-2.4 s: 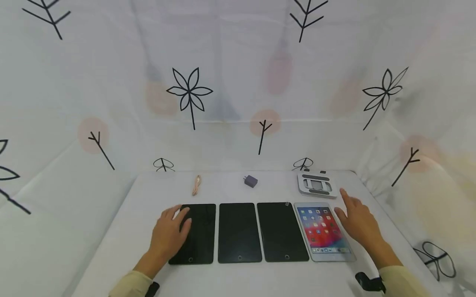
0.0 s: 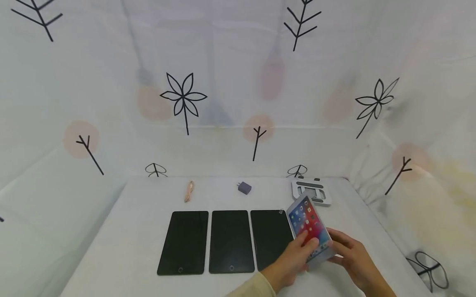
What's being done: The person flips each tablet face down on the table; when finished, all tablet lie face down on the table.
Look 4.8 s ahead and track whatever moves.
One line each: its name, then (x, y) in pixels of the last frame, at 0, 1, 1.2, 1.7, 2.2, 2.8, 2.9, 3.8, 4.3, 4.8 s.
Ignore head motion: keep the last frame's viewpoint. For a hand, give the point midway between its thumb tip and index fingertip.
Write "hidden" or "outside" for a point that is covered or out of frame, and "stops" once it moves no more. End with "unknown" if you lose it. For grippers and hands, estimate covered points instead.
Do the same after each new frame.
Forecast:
gold tablet with white front: (310, 229) (308, 226) (313, 228) (318, 230) (319, 235) stops
left hand: (320, 236) (315, 238) (317, 243) (315, 245) (316, 249) (314, 250) (314, 249) (267, 240) (271, 242) (272, 243)
right hand: (331, 235) (329, 246) (338, 251) (345, 250) (345, 255) (346, 257) (346, 257) (317, 236) (314, 234) (309, 236)

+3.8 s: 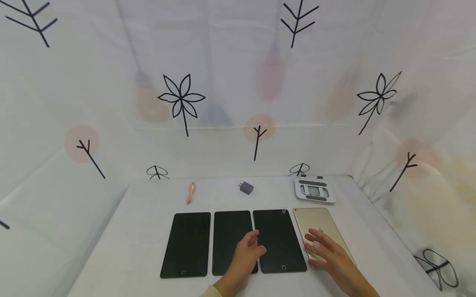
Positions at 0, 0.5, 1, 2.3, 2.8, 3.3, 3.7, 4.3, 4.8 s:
left hand: (269, 241) (273, 243) (274, 244) (271, 241) (269, 249) (264, 246) (267, 241) (257, 245) (227, 256)
right hand: (320, 236) (317, 234) (312, 236) (288, 234) (298, 229) (297, 229) (300, 228) (297, 228) (272, 217)

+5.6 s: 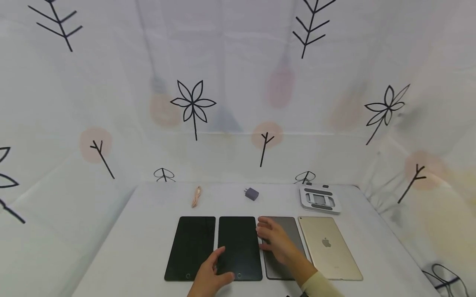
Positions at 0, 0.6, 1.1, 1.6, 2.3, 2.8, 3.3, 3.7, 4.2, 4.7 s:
gray tablet with black front: (239, 247) (240, 243) (238, 240) (236, 240) (237, 235) (239, 241) (238, 244) stops
left hand: (236, 260) (243, 258) (248, 253) (252, 257) (228, 246) (225, 259) (225, 265) (226, 266) (227, 264) (211, 258)
right hand: (265, 224) (261, 222) (259, 220) (253, 222) (256, 224) (261, 227) (260, 226) (262, 224) (263, 224) (258, 218)

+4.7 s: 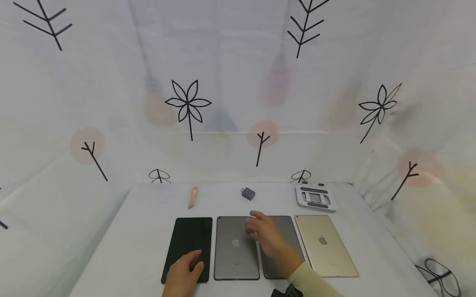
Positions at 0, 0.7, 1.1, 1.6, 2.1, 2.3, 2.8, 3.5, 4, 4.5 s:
gray tablet with black front: (190, 249) (190, 249) (190, 247) (189, 245) (189, 245) (188, 241) (176, 236) (181, 240) (184, 246) hidden
left hand: (208, 260) (184, 264) (193, 263) (197, 270) (196, 272) (193, 270) (173, 256) (170, 261) (173, 274) unknown
right hand: (255, 218) (220, 226) (220, 227) (206, 234) (202, 233) (201, 231) (197, 230) (213, 227) (214, 228) unknown

